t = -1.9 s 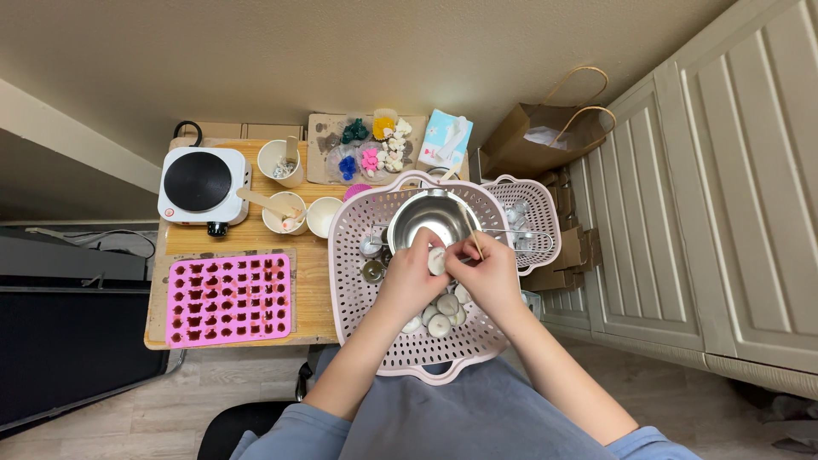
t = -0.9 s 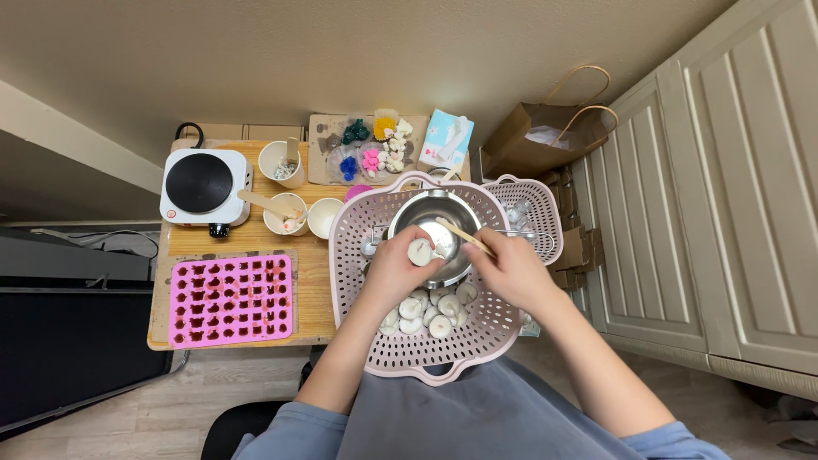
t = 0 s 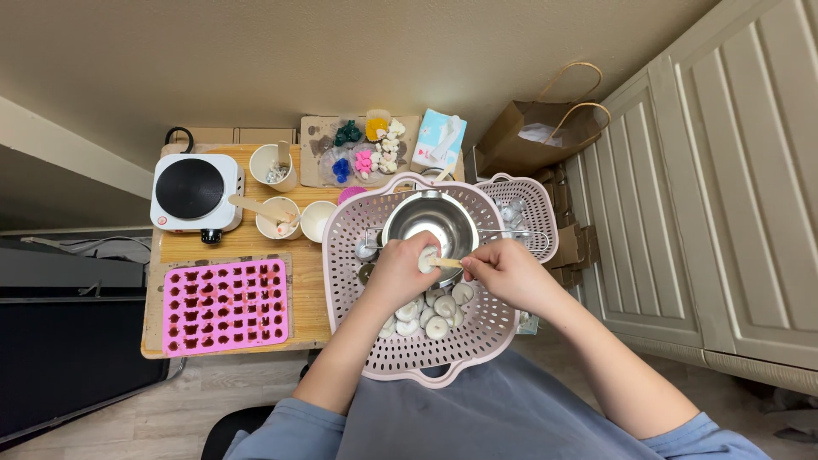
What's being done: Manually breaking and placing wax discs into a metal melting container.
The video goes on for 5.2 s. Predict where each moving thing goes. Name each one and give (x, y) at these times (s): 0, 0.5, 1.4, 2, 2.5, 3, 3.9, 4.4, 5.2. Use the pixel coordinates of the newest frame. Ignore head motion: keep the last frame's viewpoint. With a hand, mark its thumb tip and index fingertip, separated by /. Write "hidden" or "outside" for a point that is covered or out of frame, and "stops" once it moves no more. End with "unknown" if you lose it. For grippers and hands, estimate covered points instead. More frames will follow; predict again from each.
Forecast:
tealight in aluminium cup: (428, 259) (432, 255) (426, 257) (430, 260) (427, 251) (436, 264) (432, 259) (429, 240) (429, 246)
left hand: (438, 269)/(434, 250) (423, 226)/(440, 247) (422, 229)/(438, 254) (431, 233)/(441, 262) (415, 225)/(435, 251) (436, 239)/(444, 262) (426, 225)/(427, 237) (434, 253)/(425, 229) (418, 225)/(437, 240)
right hand: (466, 263)/(470, 281) (470, 262)/(472, 281) (459, 265)/(460, 283) (460, 267)/(459, 279) (453, 267)/(447, 279) (460, 269)/(456, 275) (448, 257)/(445, 272) (467, 263)/(468, 262) (460, 269)/(452, 276)

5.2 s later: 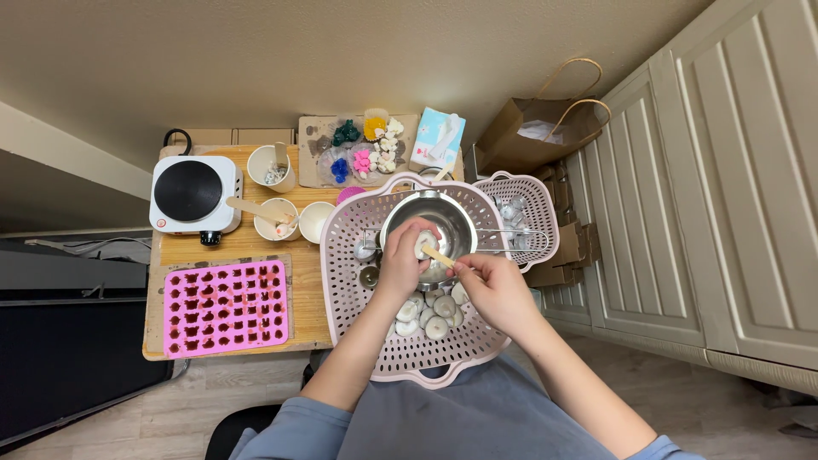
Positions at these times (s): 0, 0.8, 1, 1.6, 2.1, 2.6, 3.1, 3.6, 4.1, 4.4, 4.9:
left hand: (414, 223)/(434, 238) (437, 231)/(437, 241) (425, 224)/(434, 242) (443, 256)/(442, 254) (423, 228)/(434, 246) (424, 230)/(433, 246) (428, 245)/(423, 232) (425, 241)/(416, 229) (411, 226)/(431, 242) (423, 229)/(435, 241) (416, 227)/(431, 241)

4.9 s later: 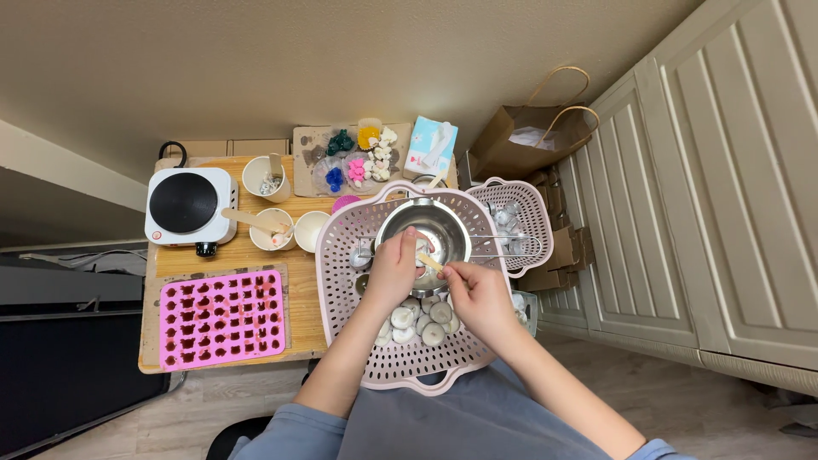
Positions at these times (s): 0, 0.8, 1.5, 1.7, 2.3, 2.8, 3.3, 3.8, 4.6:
wooden craft stick: (431, 263) (435, 250) (450, 257) (453, 250) (437, 256) (436, 255) (432, 254) (421, 265) (434, 263)
left hand: (411, 229)/(426, 243) (417, 219)/(415, 234) (418, 250)/(419, 225) (414, 236)/(423, 229) (410, 233)/(432, 242) (414, 224)/(432, 244) (410, 230)/(433, 250) (400, 227)/(428, 245) (392, 225)/(429, 238)
right hand: (447, 272)/(441, 276) (445, 252)/(441, 256) (463, 264)/(468, 260) (470, 260)/(472, 253) (458, 267)/(456, 258) (457, 274)/(452, 259) (456, 276)/(450, 259) (442, 275)/(433, 275) (456, 271)/(449, 265)

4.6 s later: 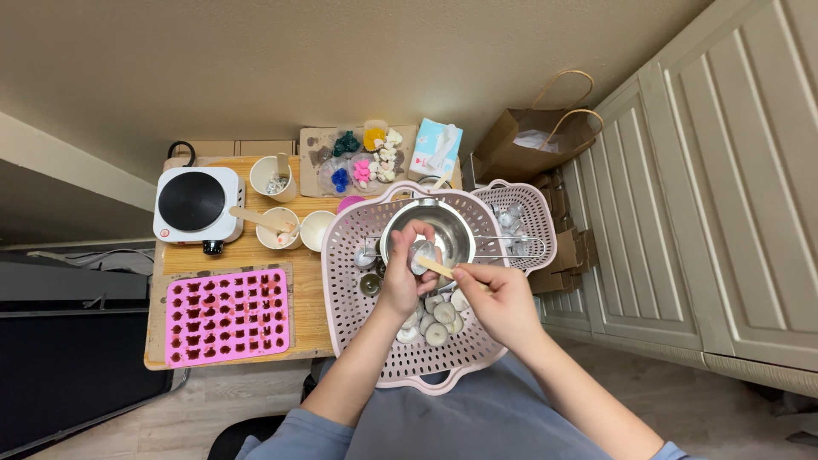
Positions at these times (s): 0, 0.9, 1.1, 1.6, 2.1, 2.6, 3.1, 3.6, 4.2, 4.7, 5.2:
wooden craft stick: (435, 267) (455, 253) (448, 261) (462, 252) (477, 256) (474, 261) (471, 260) (485, 257) (477, 240) (444, 274) (441, 272)
tealight in aluminium cup: (423, 257) (396, 261) (387, 261) (356, 258) (369, 261) (374, 267) (379, 274) (385, 280) hidden hidden hidden
tealight in aluminium cup: hidden (401, 316) (401, 316) (401, 316) (401, 316) (401, 316) (408, 315) (415, 314) (413, 267) (412, 249) (418, 251)
left hand: (393, 229)/(430, 242) (384, 230)/(405, 247) (368, 224)/(396, 245) (352, 239)/(359, 242) (379, 287)/(375, 283) (378, 276)/(379, 276) (421, 317)/(411, 298) (431, 328)/(422, 308) (447, 295)/(436, 262) (438, 271)/(433, 247) (431, 268)/(433, 249)
right hand: (457, 275)/(450, 269) (467, 268)/(465, 255) (466, 274)/(460, 260) (479, 272)/(476, 258) (493, 274)/(490, 258) (490, 277)/(488, 262) (487, 276)/(487, 264) (499, 276)/(492, 273) (485, 262)/(471, 269) (462, 288)/(464, 286) (459, 284)/(457, 287)

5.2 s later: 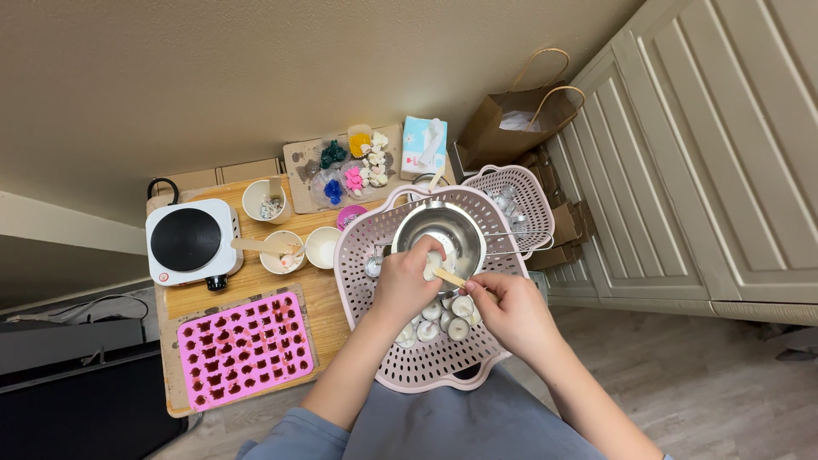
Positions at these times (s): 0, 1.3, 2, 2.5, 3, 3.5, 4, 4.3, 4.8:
wooden craft stick: (450, 277) (453, 267) (444, 270) (451, 260) (450, 259) (447, 267) (445, 262) (452, 261) (449, 270)
tealight in aluminium cup: (432, 266) (433, 258) (428, 262) (435, 260) (435, 250) (437, 255) (442, 255) (440, 251) (442, 263)
left hand: (438, 273)/(438, 254) (446, 273)/(445, 248) (419, 231)/(441, 263) (434, 247)/(440, 242) (427, 236)/(444, 242) (429, 236)/(441, 243) (433, 244)/(450, 247) (454, 276)/(449, 240) (457, 286)/(451, 260)
right hand: (470, 286)/(468, 289) (467, 276)/(463, 274) (456, 281)/(454, 272) (465, 269)/(460, 264) (464, 269)/(457, 271) (458, 278)/(447, 291) (457, 269)/(448, 281) (468, 269)/(457, 275) (462, 277)/(458, 290)

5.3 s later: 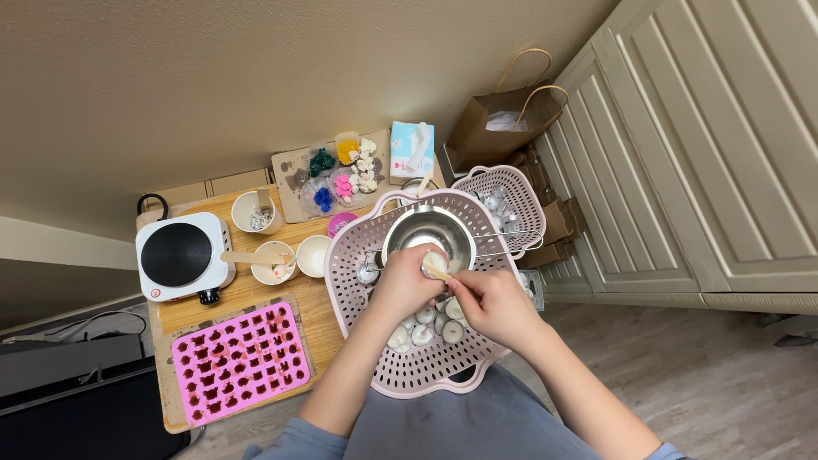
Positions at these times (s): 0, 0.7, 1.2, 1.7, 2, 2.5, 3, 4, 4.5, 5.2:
tealight in aluminium cup: (435, 264) (434, 267) (434, 270) (428, 279) (430, 279) (430, 266) (432, 262) (420, 250) (426, 256) (435, 261)
left hand: (447, 281)/(446, 268) (444, 284)/(447, 275) (454, 286)/(444, 266) (440, 296)/(439, 282) (444, 297)/(440, 282) (442, 277)/(438, 261) (437, 273)/(427, 253) (416, 263)/(410, 243) (424, 269)/(422, 250) (422, 271)/(428, 257)
right hand: (451, 286)/(451, 288) (452, 295)/(450, 287) (472, 282)/(471, 285) (458, 289)/(460, 294) (450, 286)/(452, 296) (453, 276)/(453, 295) (453, 271)/(454, 292) (449, 268)/(455, 267) stops

